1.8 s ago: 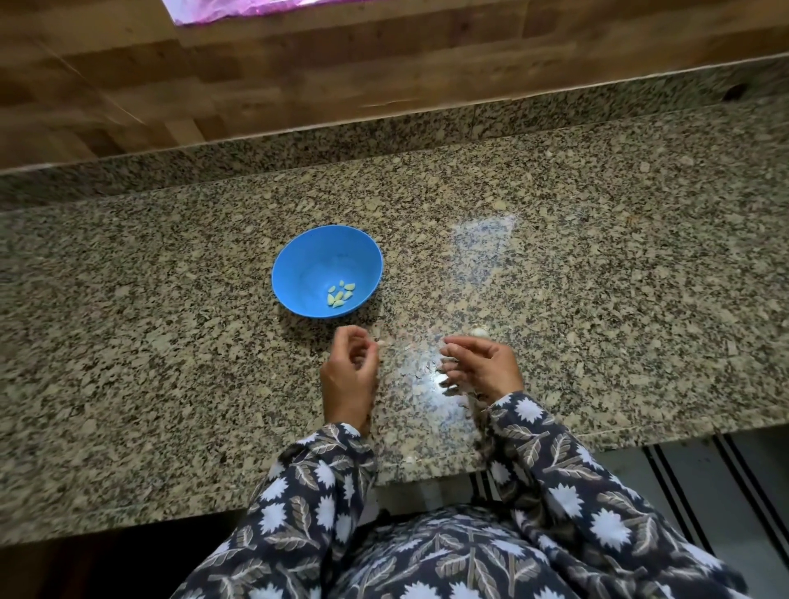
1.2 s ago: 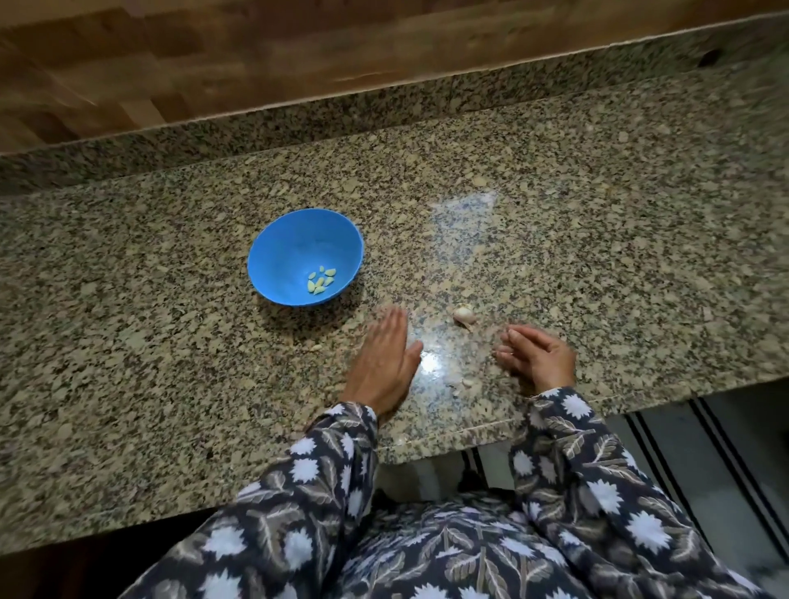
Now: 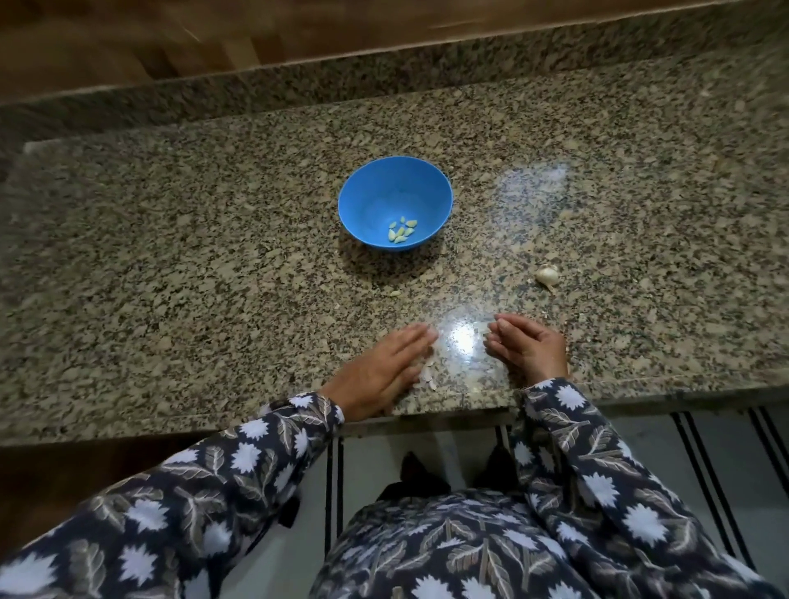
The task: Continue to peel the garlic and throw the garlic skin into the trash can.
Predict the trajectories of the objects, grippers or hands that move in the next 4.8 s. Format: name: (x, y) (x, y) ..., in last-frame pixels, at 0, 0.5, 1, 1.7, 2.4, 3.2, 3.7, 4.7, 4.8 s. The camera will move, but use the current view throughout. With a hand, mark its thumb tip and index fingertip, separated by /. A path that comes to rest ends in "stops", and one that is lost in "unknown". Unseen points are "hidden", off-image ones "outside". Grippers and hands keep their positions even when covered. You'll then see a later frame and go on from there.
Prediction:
bunch of garlic skin scraps: (428, 377) hidden hidden hidden outside outside (137, 574) hidden hidden
piece of garlic skin: (492, 321) hidden hidden hidden (136, 542) outside (159, 541) hidden hidden
left hand: (423, 363)/(433, 325) (480, 399)/(494, 383) (364, 387)/(406, 381) (333, 395)/(341, 379) outside outside (138, 586)/(148, 575) (75, 589)/(68, 579) (67, 572)/(64, 557)
right hand: (498, 325)/(494, 316) (534, 338)/(531, 328) (486, 333)/(483, 326) (401, 340)/(394, 333) (143, 536)/(136, 541) outside (164, 535)/(164, 532) (103, 539)/(96, 546) (100, 519)/(83, 532)

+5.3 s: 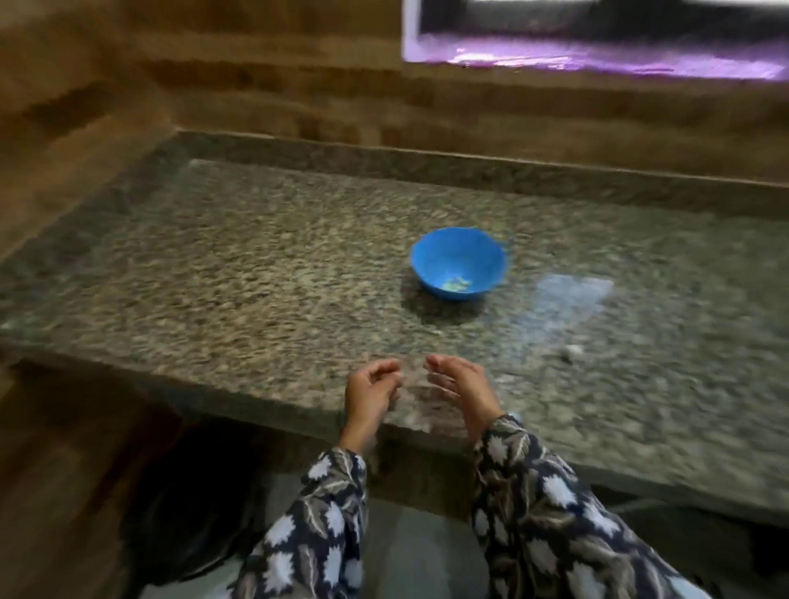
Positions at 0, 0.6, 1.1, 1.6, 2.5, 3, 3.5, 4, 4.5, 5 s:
garlic bulb: (572, 353) (577, 352) (550, 340) (543, 342) (539, 351) (543, 355) (542, 355) (540, 352) (546, 353) (566, 363)
left hand: (398, 379)/(402, 369) (466, 283)/(468, 275) (504, 285)/(506, 277) (539, 348)/(541, 336) (535, 355)/(533, 348) (531, 352)/(532, 348) (536, 356)/(537, 349) (530, 345)/(532, 340) (529, 356)/(534, 355) (510, 347)/(508, 345)
right hand: (434, 360)/(421, 360) (563, 352)/(573, 336) (552, 342)/(549, 331) (542, 348)/(534, 335) (533, 362)/(536, 344) (542, 360)/(540, 346) (543, 360)/(537, 345) (541, 353)/(538, 340) (547, 355)/(543, 342) (566, 357)/(574, 342)

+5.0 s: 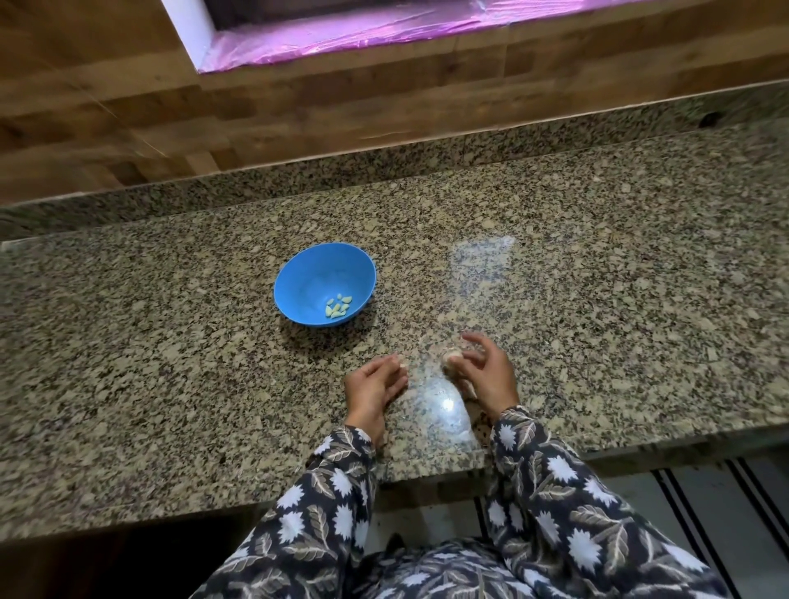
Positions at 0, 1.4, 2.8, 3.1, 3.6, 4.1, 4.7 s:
garlic bulb: (454, 362) (484, 362) stops
left hand: (397, 362)/(398, 359) (411, 380)/(410, 382) (404, 374)/(403, 367) (400, 371)/(400, 365) (403, 371)/(403, 368) (404, 365)/(405, 358) (405, 372)/(406, 360)
right hand: (453, 355)/(459, 333) (423, 385)/(433, 348) (407, 375)/(403, 367) (405, 376)/(403, 369) (408, 375)/(399, 378) (420, 373)/(409, 381) (421, 376)/(411, 386)

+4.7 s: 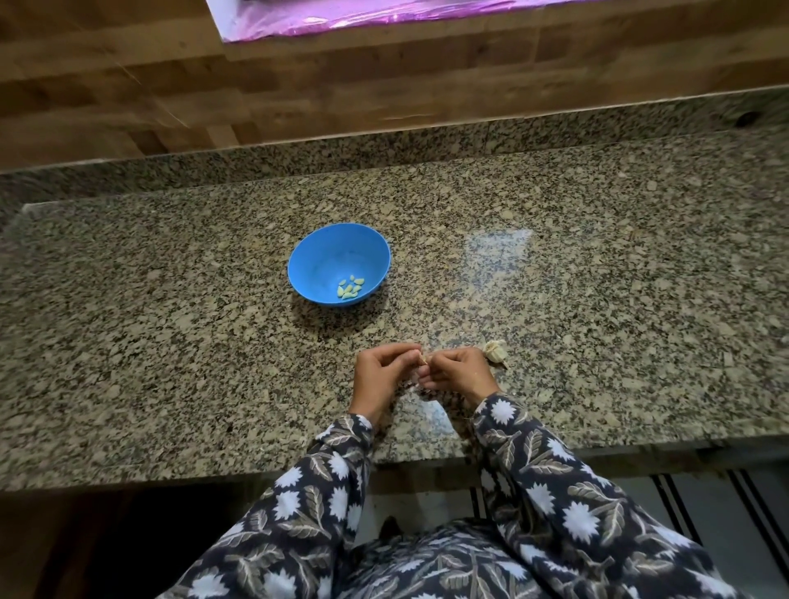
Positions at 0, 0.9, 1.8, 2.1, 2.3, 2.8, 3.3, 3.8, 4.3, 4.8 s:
garlic clove: (423, 358) (412, 352) (417, 353) (420, 346) (415, 347) (414, 349) (415, 351) (413, 356) (383, 360) (352, 364)
piece of garlic skin: hidden hidden hidden hidden hidden hidden hidden (422, 356) (435, 352) (493, 371)
left hand: (414, 356)/(415, 344) (410, 353)/(413, 346) (411, 351)/(412, 346) (416, 344)/(421, 342) (413, 345)/(419, 343) (407, 352)/(409, 340) (409, 355)/(411, 342) (408, 357)/(407, 341) (363, 355)/(360, 338) (445, 364)/(426, 329)
right hand: (430, 362)/(419, 370) (415, 350)/(416, 344) (411, 357)/(411, 354) (424, 355)/(414, 356) (417, 355)/(410, 360) (420, 355)/(412, 356) (422, 361)/(413, 362) (417, 359)/(413, 359) (437, 356)/(433, 362) (495, 374)/(491, 383)

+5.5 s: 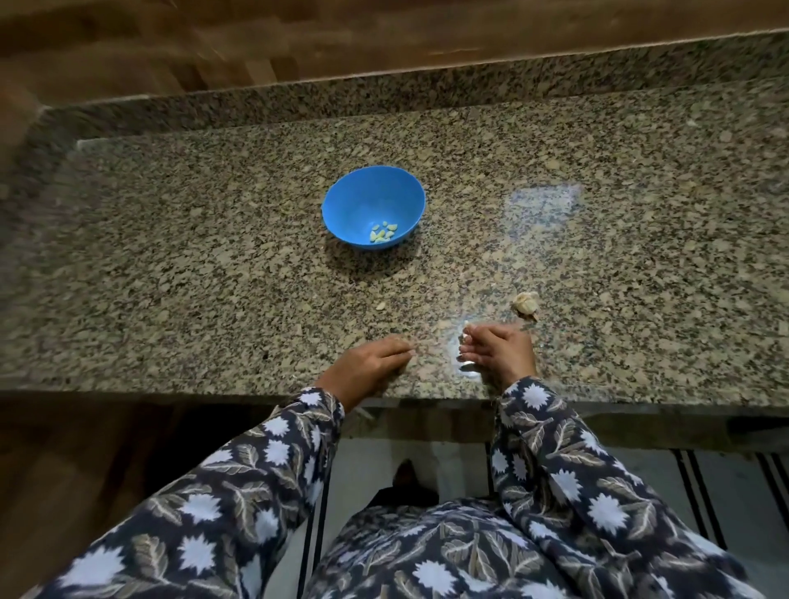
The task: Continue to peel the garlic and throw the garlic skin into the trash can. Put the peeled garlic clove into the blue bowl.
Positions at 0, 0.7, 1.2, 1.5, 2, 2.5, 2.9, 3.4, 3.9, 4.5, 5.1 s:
piece of garlic skin: (465, 331) (276, 436) (128, 519) (64, 541) (60, 533) (160, 507) hidden hidden hidden hidden hidden
left hand: (394, 378)/(414, 354) (295, 383)/(294, 375) (86, 575)/(82, 568) outside outside (164, 519)/(163, 515) (165, 516)/(160, 514) (161, 514)/(159, 509) (42, 523)/(52, 523) (284, 363)/(290, 356) (380, 257)/(378, 252)
right hand: (468, 330)/(464, 336) (348, 365)/(346, 367) (136, 523)/(139, 523) (73, 543)/(69, 550) (67, 537)/(68, 542) (166, 503)/(169, 502) (173, 500)/(179, 496) (162, 491)/(163, 495) (100, 491)/(103, 494) (331, 372)/(339, 360) (505, 293)/(514, 283)

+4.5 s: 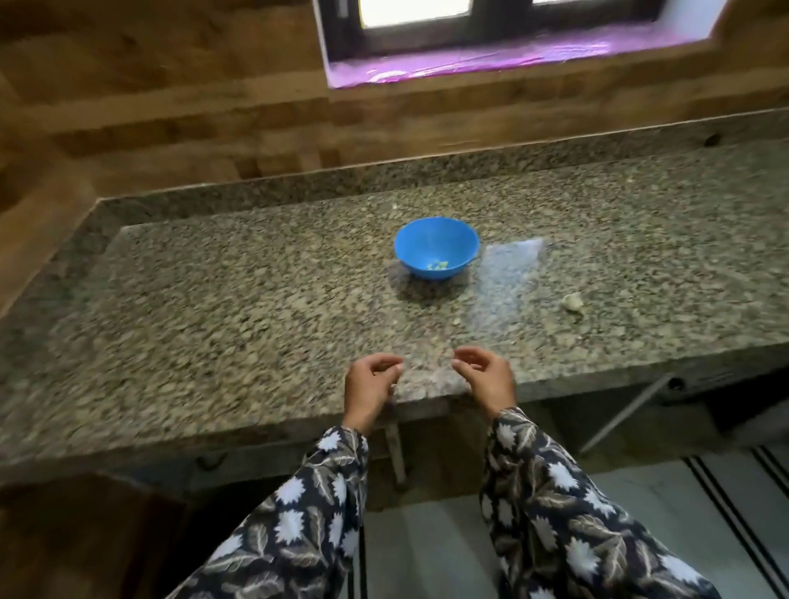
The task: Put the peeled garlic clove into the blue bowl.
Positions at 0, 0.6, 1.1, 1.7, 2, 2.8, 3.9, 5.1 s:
garlic bulb: (572, 303) (567, 296) (537, 298) (533, 297) (533, 297) (539, 285) (542, 291) (535, 302)
left hand: (399, 370)/(401, 365) (460, 276)/(456, 273) (481, 243)/(478, 238) (527, 295)/(533, 292) (528, 293)/(529, 294) (539, 284)/(536, 283) (542, 292)/(539, 292) (523, 295)/(522, 295)
right hand: (450, 366)/(451, 358) (555, 298)/(558, 290) (541, 290)/(536, 290) (540, 292)/(531, 289) (536, 295)/(529, 294) (540, 289)/(534, 285) (547, 298)/(544, 287) (537, 307)/(533, 302)

